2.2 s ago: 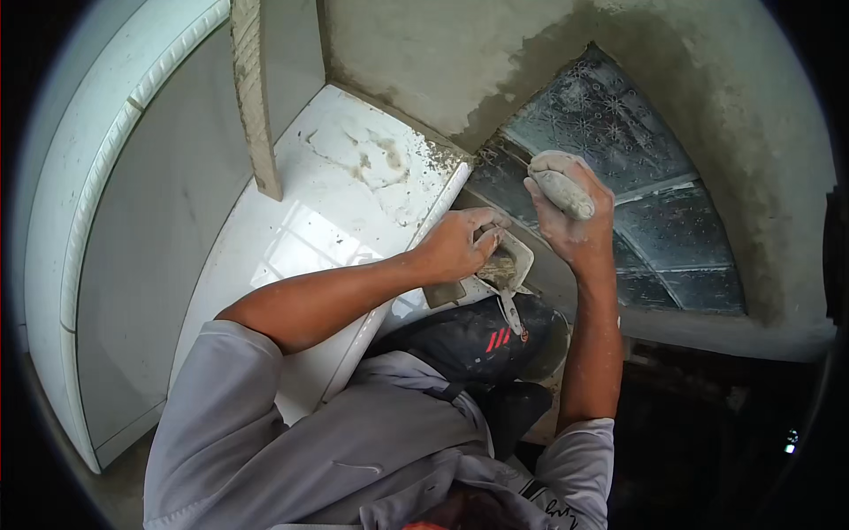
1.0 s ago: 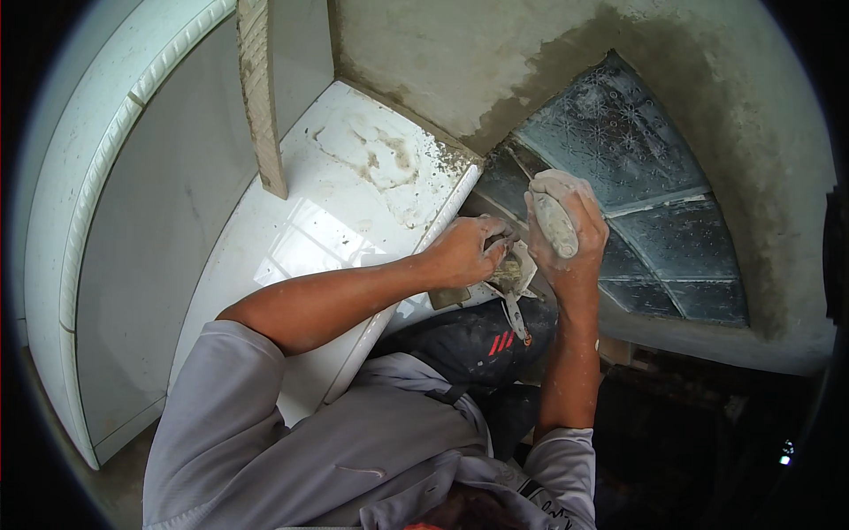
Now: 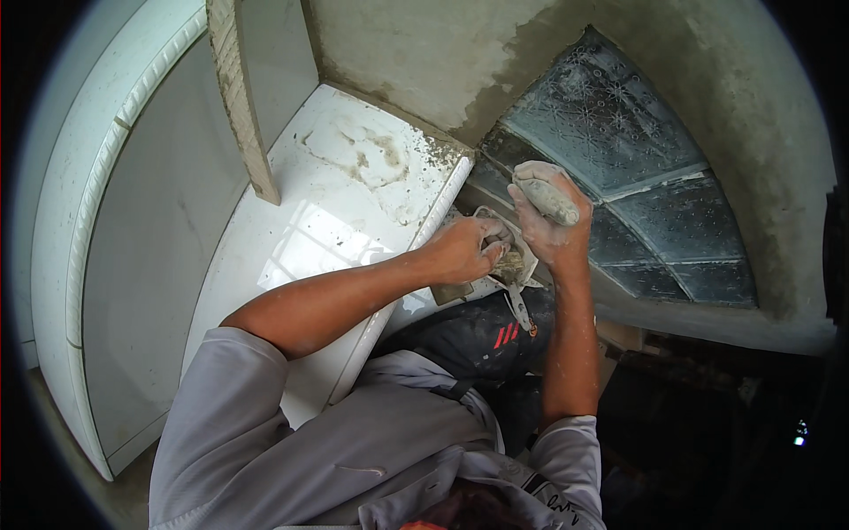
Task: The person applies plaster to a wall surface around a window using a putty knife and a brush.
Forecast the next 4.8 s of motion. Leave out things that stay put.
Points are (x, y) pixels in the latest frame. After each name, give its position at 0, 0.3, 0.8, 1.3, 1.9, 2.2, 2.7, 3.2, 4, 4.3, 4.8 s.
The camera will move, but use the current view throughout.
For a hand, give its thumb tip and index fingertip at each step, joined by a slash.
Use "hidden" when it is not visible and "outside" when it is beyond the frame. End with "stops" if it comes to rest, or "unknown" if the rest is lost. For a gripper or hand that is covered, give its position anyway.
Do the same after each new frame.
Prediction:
plaster-coated putty knife: (532, 191) (523, 206) (531, 213) (512, 205) (495, 166) (478, 169) (530, 189) (565, 283) (514, 245) (527, 262) (481, 246)
left hand: (501, 251)/(505, 238) (489, 275)/(489, 261) (488, 281)/(490, 267) (491, 283)/(493, 266) (492, 285)/(491, 274) (494, 284)/(493, 274) (491, 289)/(490, 277) (503, 257)/(511, 224) (485, 244)/(480, 241) (494, 237)/(485, 230) (485, 240)/(484, 234)
right hand: (516, 194)/(524, 173) (509, 199)/(518, 188) (515, 202)/(524, 189) (501, 202)/(507, 182) (490, 186)/(488, 152) (473, 174)/(472, 154) (501, 194)/(509, 179) (569, 287)/(583, 280) (496, 245)/(507, 241) (516, 260)/(522, 257) (474, 290)/(497, 252)

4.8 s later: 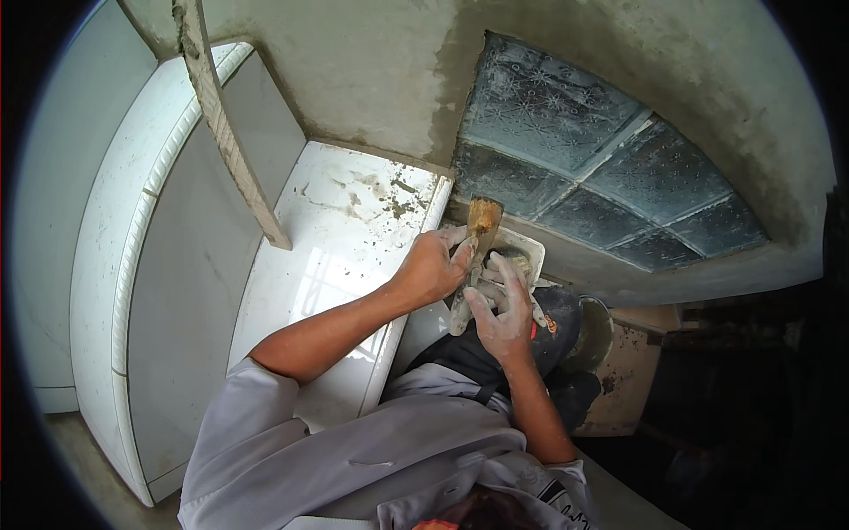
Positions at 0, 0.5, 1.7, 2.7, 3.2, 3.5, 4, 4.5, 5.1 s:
plaster-coated putty knife: (475, 254) (451, 219) (431, 214) (451, 219) stops
left hand: (475, 247)/(476, 243) (426, 197)/(435, 188) (413, 189)/(432, 181) (444, 202)/(449, 190) (444, 203)/(447, 188) (445, 203)/(446, 190) (448, 202)/(447, 187) (453, 216)/(453, 189) (453, 212)/(450, 187)
right hand: (477, 295)/(491, 257) (440, 220)/(455, 191) (419, 204)/(437, 177) (445, 219)/(455, 196) (440, 226)/(449, 198) (441, 226)/(451, 200) (445, 222)/(453, 195) stops

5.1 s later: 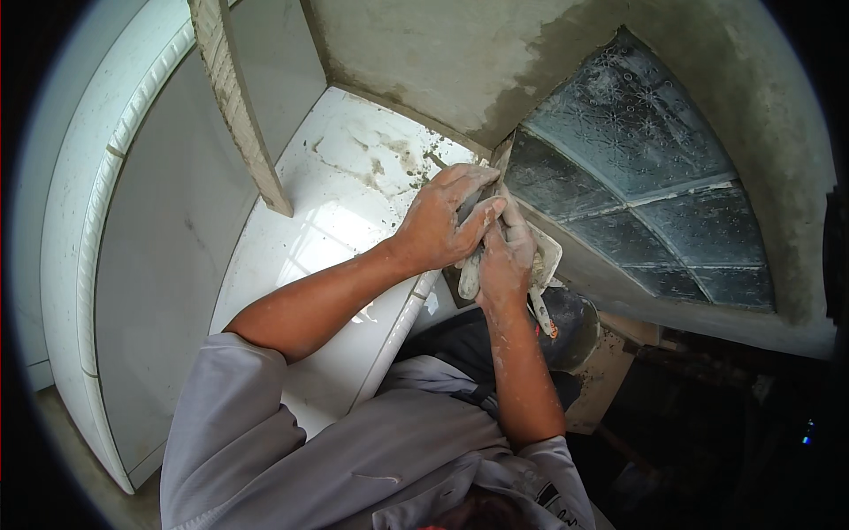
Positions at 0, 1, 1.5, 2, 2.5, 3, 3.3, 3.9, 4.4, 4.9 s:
plaster-coated putty knife: (487, 205) (504, 202) (525, 203) (543, 195) (570, 192) (608, 192) (607, 193) (548, 288) (527, 269) (590, 271)
left hand: (493, 205)/(494, 174) (490, 203)/(498, 164) (486, 218)/(512, 167) (461, 213)/(498, 158) (476, 202)/(503, 159) (483, 198)/(501, 162) (486, 197)/(502, 163) (510, 220)/(504, 218) (501, 230)/(527, 224) (510, 180)/(510, 165)
right hand: (482, 210)/(491, 184) (487, 198)/(501, 165) (498, 182)/(512, 154) (513, 172)/(523, 144) (536, 156)/(536, 133) (568, 135)/(564, 102) (580, 138)/(570, 109) (517, 308)/(538, 270) (514, 270)/(519, 257) (560, 270)/(556, 233)

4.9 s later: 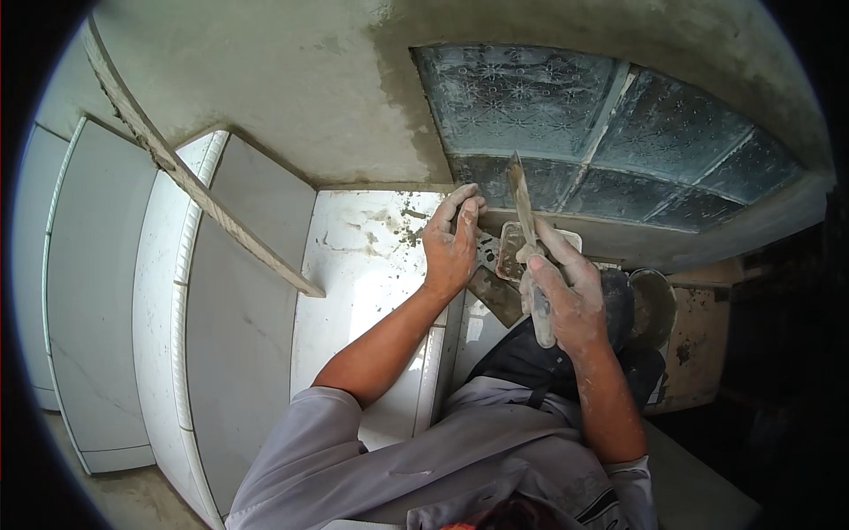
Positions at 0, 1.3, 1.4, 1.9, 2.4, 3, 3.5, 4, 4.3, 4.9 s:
plaster-coated putty knife: (531, 248) (444, 205) (445, 205) (540, 262) (553, 278) stops
rectangular plastering float with red handle: (495, 294) (495, 294) (495, 294) (495, 294) (499, 298) (508, 268) (482, 213) (426, 113) (418, 113) (438, 180)
left hand: (472, 202)/(474, 189) (461, 210)/(460, 192) (454, 209)/(454, 192) (461, 197)/(471, 191) (476, 206)/(480, 197) (513, 260)/(483, 205) (484, 243)/(452, 182) (479, 223)/(484, 204) (483, 226)/(487, 208) (507, 265)/(510, 248)
right hand: (534, 258)/(529, 227) (440, 182)/(443, 154) (440, 189)/(444, 163) (547, 274)/(550, 258) (515, 310)/(520, 304) (515, 306)/(527, 277) (489, 228)/(508, 185) (453, 131)/(468, 88) (445, 126)/(462, 78) (470, 177)/(480, 144)

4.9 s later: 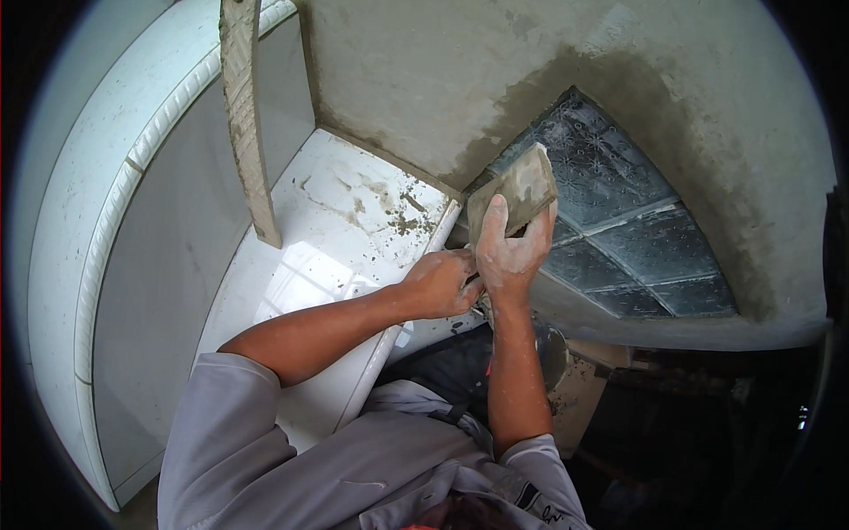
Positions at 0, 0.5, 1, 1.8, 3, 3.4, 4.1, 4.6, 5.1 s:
rectangular plastering float with red handle: (511, 199) (495, 201) (473, 193) (494, 175) (527, 203) (472, 150) (552, 128) (529, 91) (469, 116)
left hand: (474, 285)/(480, 270) (475, 263)/(468, 228) (462, 246)/(462, 204) (467, 241)/(459, 197) (394, 219)/(399, 192) (393, 248)/(396, 233) (404, 249)/(407, 235) stops
right hand: (501, 199)/(524, 176) (494, 213)/(522, 184) (476, 216)/(495, 199) (495, 198)/(526, 167) (459, 202)/(467, 197) (423, 154)/(436, 159) (481, 131)/(527, 127) (460, 110)/(511, 75) (422, 140)/(443, 92)

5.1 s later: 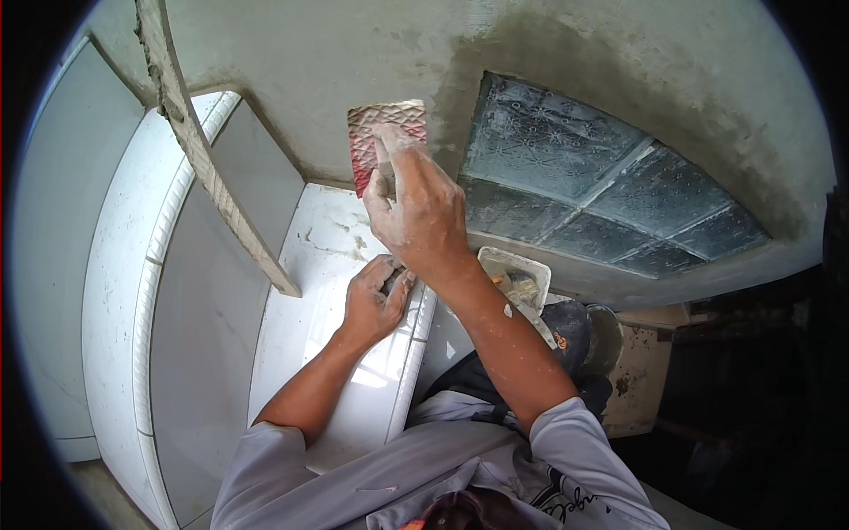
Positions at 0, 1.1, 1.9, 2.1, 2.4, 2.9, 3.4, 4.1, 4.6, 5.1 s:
rectangular plastering float with red handle: (389, 147) (438, 218) (513, 254) (511, 270) (516, 266) (508, 220) (479, 200) (500, 162) (501, 154) (495, 162)
left hand: (410, 275)/(411, 263) (407, 262)/(389, 243) (440, 246)/(435, 229) (444, 246)/(440, 230) (452, 257)/(450, 237) (493, 267)/(493, 230) (521, 350)/(524, 329) (516, 335)/(517, 318) stops
right hand: (386, 171)/(385, 123) (434, 245)/(449, 219) (517, 255)/(534, 236) (516, 270)/(529, 250) (520, 271)/(530, 253) (513, 241)/(525, 208) (490, 218)/(489, 188) (502, 184)/(508, 145) (506, 175)/(512, 136) (500, 182)/(503, 142)

